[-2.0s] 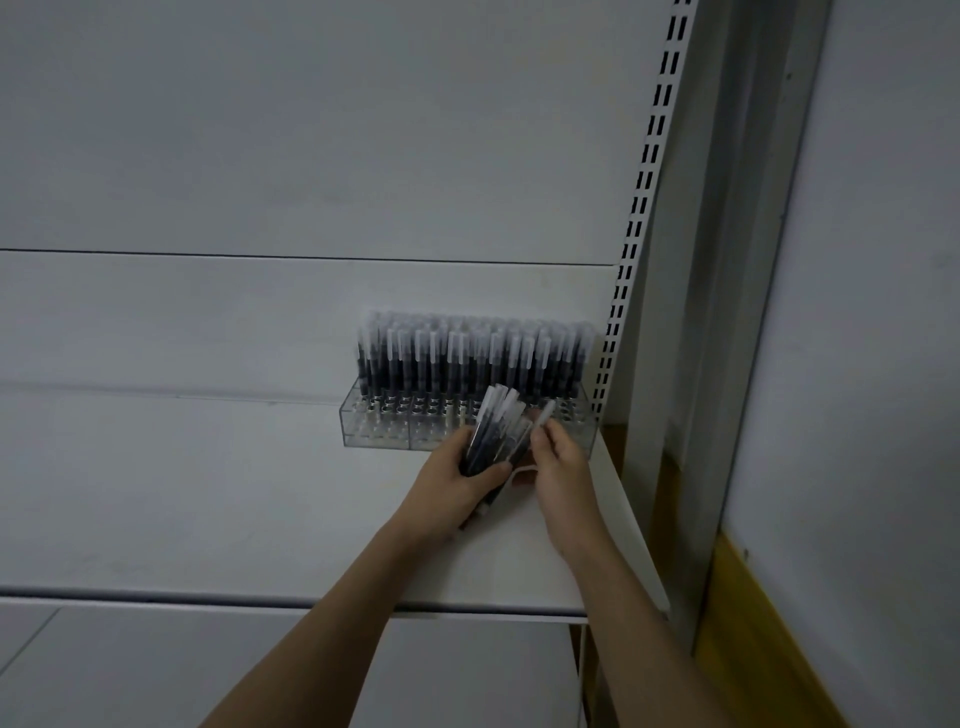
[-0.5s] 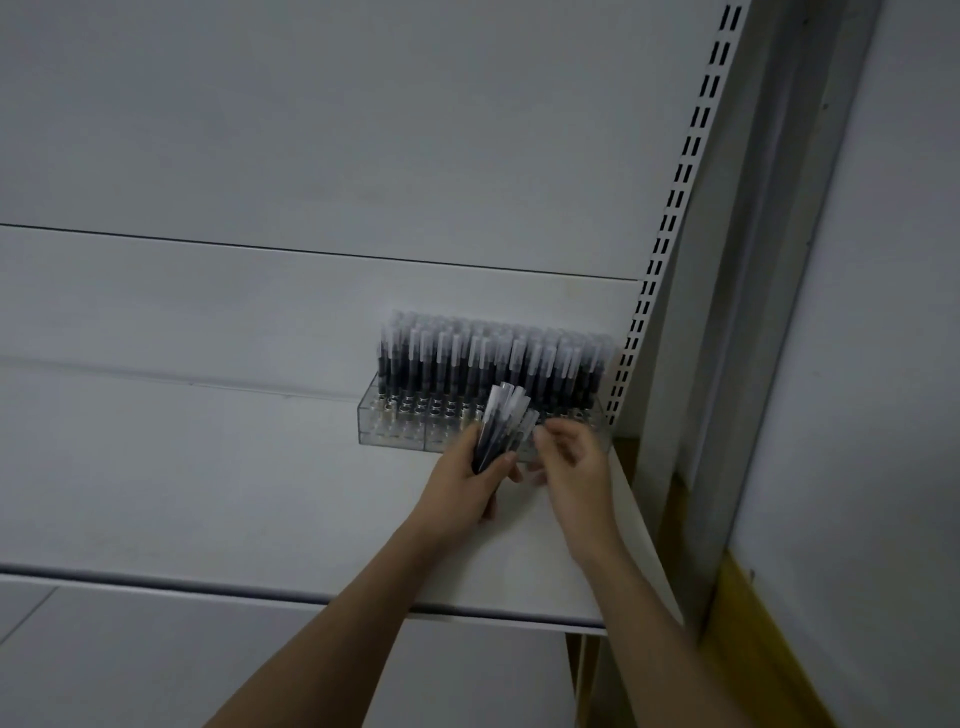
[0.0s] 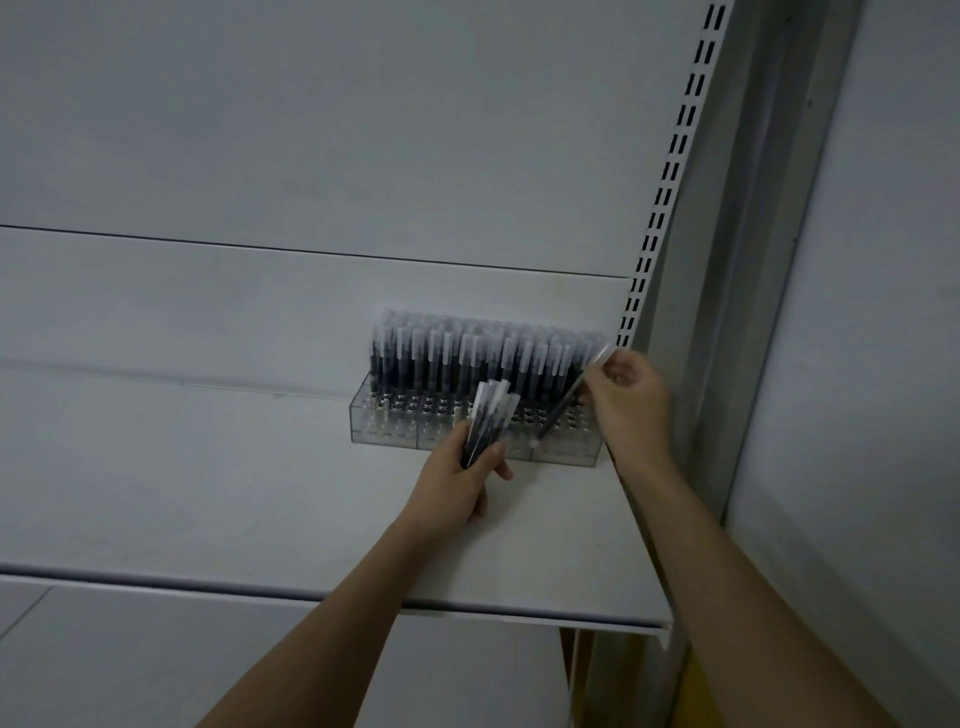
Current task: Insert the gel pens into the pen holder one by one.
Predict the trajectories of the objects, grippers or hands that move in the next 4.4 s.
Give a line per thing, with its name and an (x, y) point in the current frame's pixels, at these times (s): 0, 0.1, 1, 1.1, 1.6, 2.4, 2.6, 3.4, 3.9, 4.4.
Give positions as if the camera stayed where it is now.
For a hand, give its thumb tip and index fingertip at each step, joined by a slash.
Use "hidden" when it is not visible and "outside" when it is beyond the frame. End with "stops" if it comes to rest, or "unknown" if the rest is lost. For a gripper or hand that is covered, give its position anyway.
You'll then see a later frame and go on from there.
bunch of black gel pens: (486, 426) (486, 425) (483, 424) (483, 424) (482, 421) (476, 418) (475, 419) (480, 417) (502, 441) (319, 399)
black gel pen with clear cap: (570, 395) (584, 376) (579, 382) (577, 379) (577, 379) hidden hidden hidden hidden hidden
black gel pen with clear cap: hidden hidden hidden hidden (499, 428) (595, 368) (593, 367) (591, 380) (591, 380) hidden
black gel pen with clear cap: hidden hidden hidden hidden hidden hidden hidden hidden (513, 445) (415, 402)
left hand: (497, 441)/(499, 440) (497, 441)/(500, 436) (495, 440)/(496, 444) (493, 440)/(494, 452) (495, 437)/(502, 438) (490, 437)/(492, 441) (489, 437)/(491, 440) (491, 437)/(496, 446) (506, 462)/(516, 475) (332, 405)/(351, 402)
right hand: (590, 366)/(592, 358) (599, 345)/(607, 336) (577, 372)/(588, 361) (582, 363)/(593, 354) (506, 416)/(515, 394) (607, 328)/(611, 302) (604, 328)/(610, 301) (537, 405)/(540, 396) (511, 439)/(505, 438) (443, 370)/(445, 365)

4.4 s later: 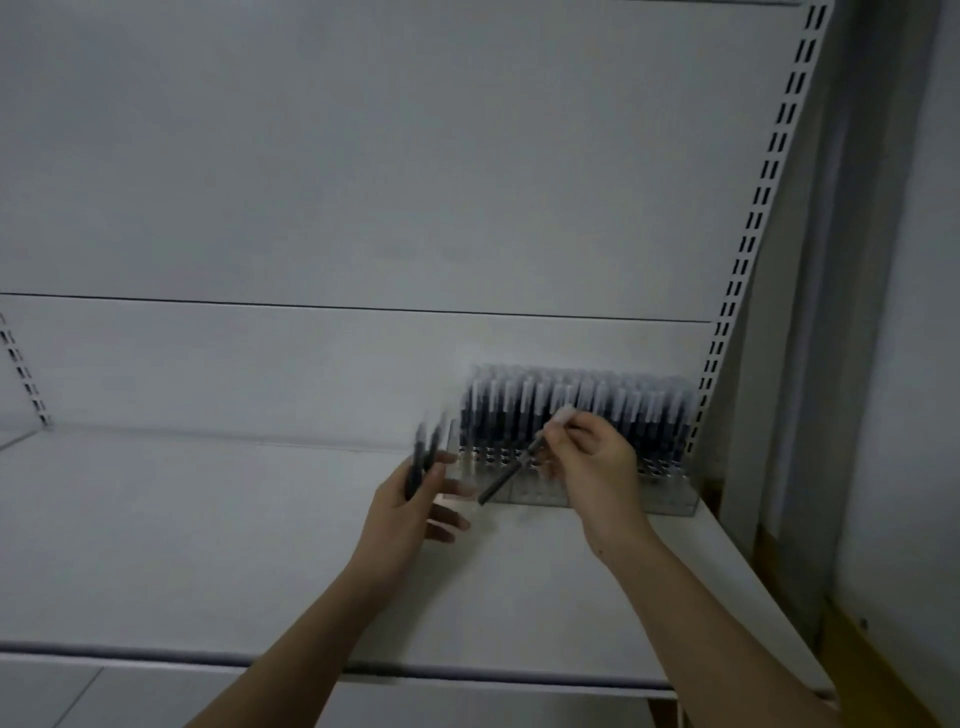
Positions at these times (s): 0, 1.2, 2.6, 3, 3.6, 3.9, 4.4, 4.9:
bunch of black gel pens: (425, 458) (402, 454) (410, 453) (415, 456) (426, 470) (423, 467) (418, 455) hidden
black gel pen with clear cap: (522, 458) (455, 428) hidden hidden hidden hidden hidden hidden
black gel pen with clear cap: hidden hidden (476, 397) (470, 426) hidden hidden hidden hidden
black gel pen with clear cap: hidden hidden hidden hidden (442, 471) (502, 427) (489, 430) hidden
left hand: (439, 465)/(455, 459) (414, 458)/(438, 457) (415, 461)/(444, 464) (418, 462)/(442, 459) (433, 477)/(450, 486) (428, 471)/(444, 471) (408, 453)/(434, 478) (420, 464)/(432, 489)
right hand: (549, 425)/(549, 419) (459, 402)/(454, 380) (486, 365)/(489, 343) (475, 410)/(474, 388) (445, 464)/(460, 434) (526, 395)/(542, 366) (494, 415)/(491, 388) (437, 441)/(444, 413)

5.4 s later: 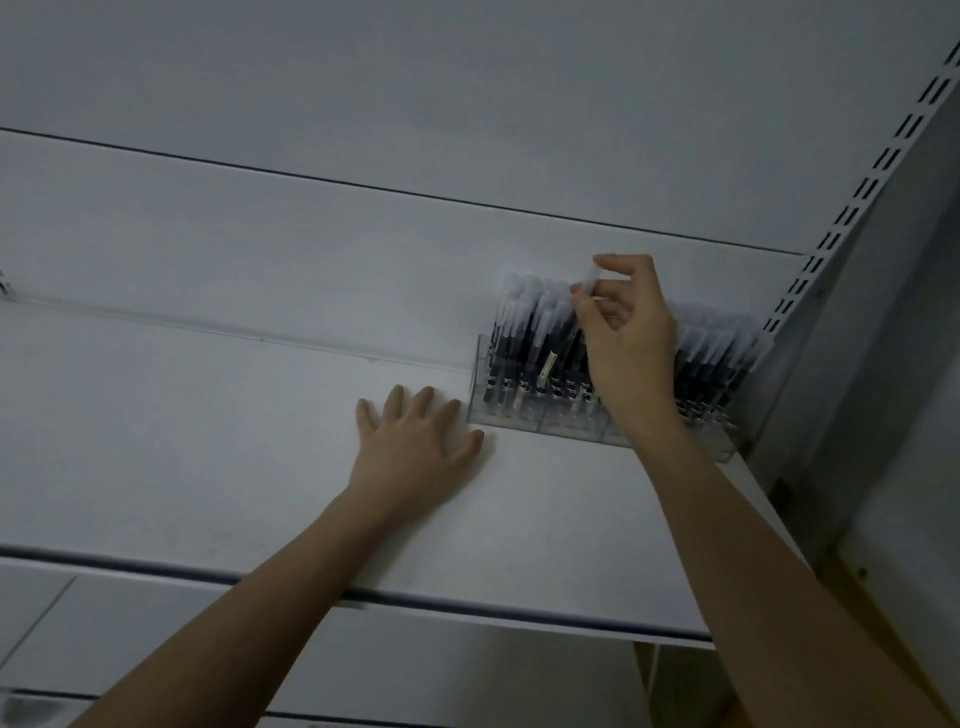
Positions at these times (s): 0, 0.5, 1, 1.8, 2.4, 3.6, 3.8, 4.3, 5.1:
bunch of black gel pens: hidden hidden outside outside outside outside outside outside (467, 492)
black gel pen with clear cap: (569, 329) (557, 358) hidden hidden hidden hidden hidden hidden hidden
left hand: (480, 430)/(462, 406) (475, 431)/(457, 401) (222, 437)/(219, 401) outside outside outside outside outside (486, 563)/(486, 531)
right hand: (580, 288)/(594, 264) (557, 338)/(560, 315) (211, 364)/(227, 346) outside outside outside outside outside (519, 475)/(525, 485)

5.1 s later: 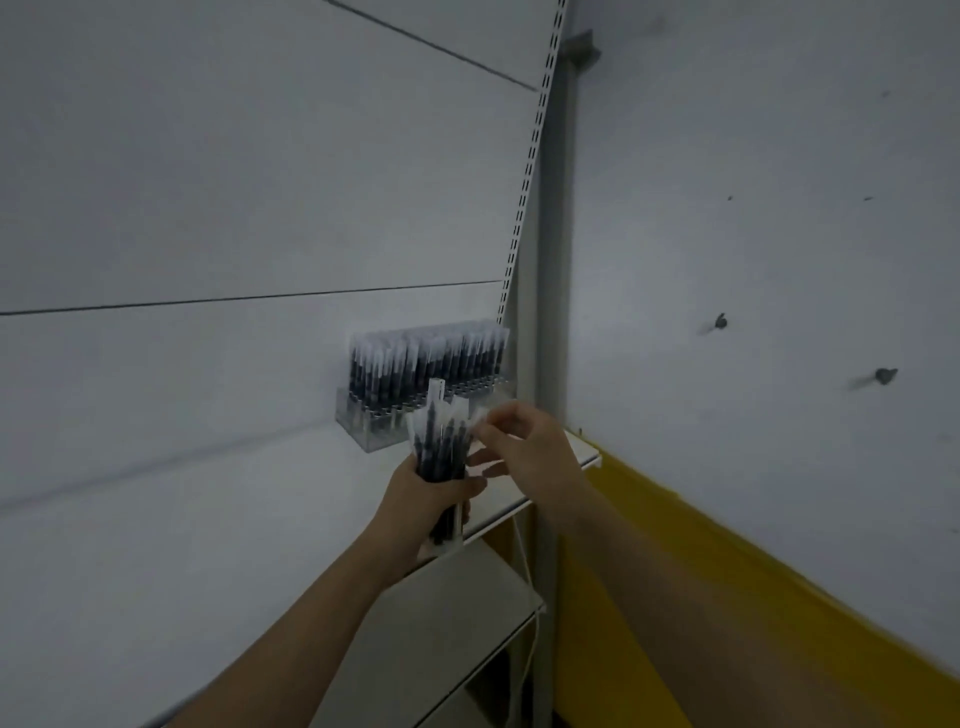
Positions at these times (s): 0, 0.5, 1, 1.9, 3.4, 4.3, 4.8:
bunch of black gel pens: (441, 464) (404, 424) (400, 424) (427, 441) (395, 433) (442, 437) (428, 436)
black gel pen with clear cap: hidden (463, 350) (444, 353) hidden hidden hidden hidden
black gel pen with clear cap: hidden hidden hidden (430, 441) (433, 378) hidden hidden
black gel pen with clear cap: hidden hidden hidden hidden hidden (443, 446) (458, 367)
left hand: (479, 484)/(467, 472) (428, 431)/(417, 442) (412, 426)/(396, 428) (435, 447)/(433, 450) (414, 432)/(398, 436) (452, 455)/(446, 457) (442, 443)/(433, 442)
right hand: (478, 428)/(481, 432) (475, 321)/(484, 324) (433, 328)/(446, 333) (429, 425)/(426, 428) (423, 373)/(434, 367) (443, 427)/(438, 426) (456, 344)/(466, 343)

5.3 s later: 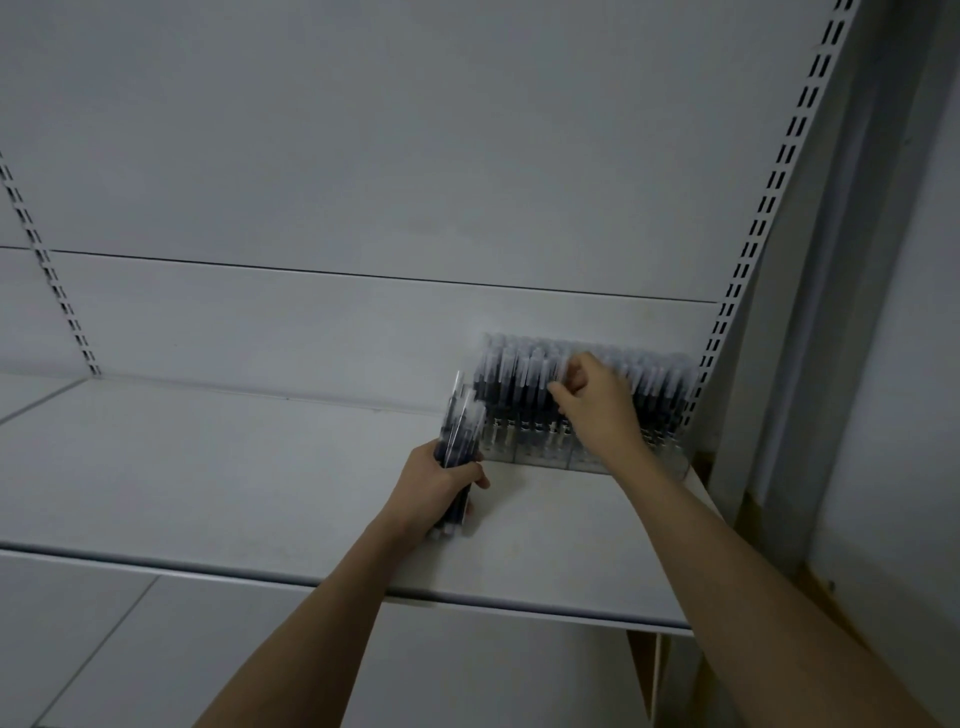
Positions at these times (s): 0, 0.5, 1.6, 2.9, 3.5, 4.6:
bunch of black gel pens: (459, 450) (461, 453) (537, 404) (531, 394) (536, 398) (506, 378)
black gel pen with clear cap: hidden hidden hidden (556, 400) (597, 362) (588, 400)
left hand: (476, 474)/(477, 464) (483, 470)/(480, 472) (563, 412)/(565, 404) (561, 399)/(569, 404) (564, 404)/(564, 397) (531, 373)/(528, 369)
right hand: (552, 380)/(568, 385) (550, 400)/(567, 407) (646, 323)/(666, 307) (562, 368)/(570, 345) (609, 347)/(628, 316) (600, 363)/(597, 355)

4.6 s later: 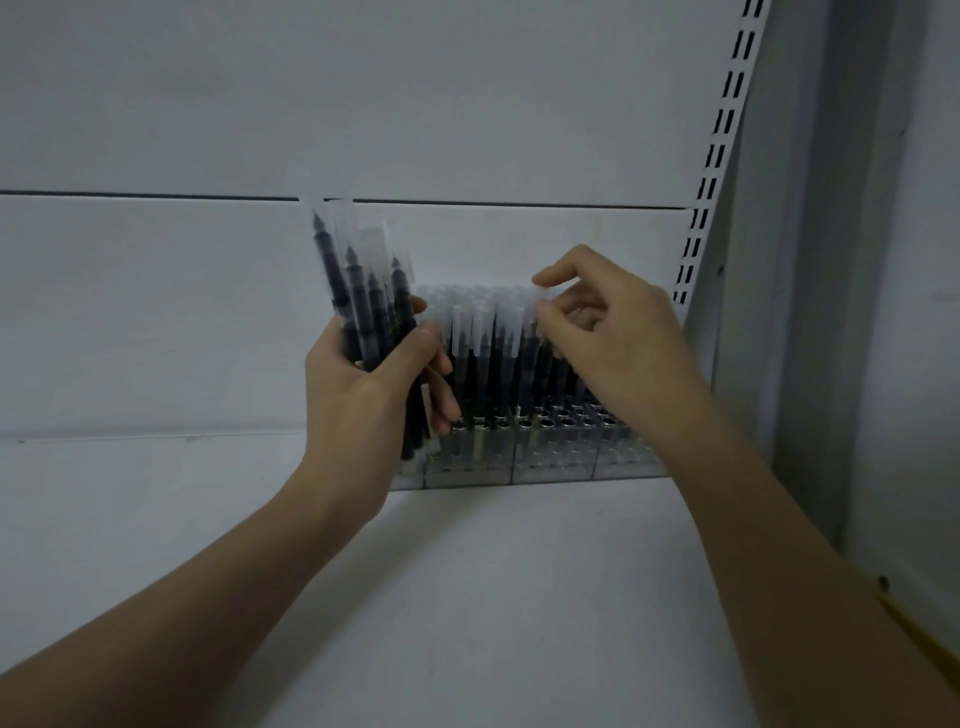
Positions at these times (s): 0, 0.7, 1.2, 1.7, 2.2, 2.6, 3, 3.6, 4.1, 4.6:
bunch of black gel pens: (382, 338) (443, 370) (451, 383) (432, 369) (495, 416) (514, 422) (507, 416) (454, 379) stops
black gel pen with clear cap: hidden (484, 370) (513, 349) (613, 282) (576, 330) (569, 321) (554, 374) hidden hidden hidden
black gel pen with clear cap: hidden hidden hidden hidden hidden hidden hidden (500, 370) (531, 355) (602, 300)
left hand: (428, 326)/(421, 319) (502, 374)/(517, 379) (508, 381)/(524, 384) (485, 360)/(489, 359) (550, 440)/(548, 423) (558, 464)/(538, 451) (546, 426)/(527, 447) (508, 365)/(518, 407) (510, 385)/(524, 390) (498, 389)/(511, 377)
right hand: (541, 300)/(535, 288) (512, 283)/(513, 251) (530, 270)/(545, 240) (677, 223)/(702, 187) (596, 259)/(596, 230) (586, 261)/(590, 232) (554, 299)/(550, 312) (536, 281)/(536, 252) (556, 271)/(558, 243) (634, 229)/(652, 194)

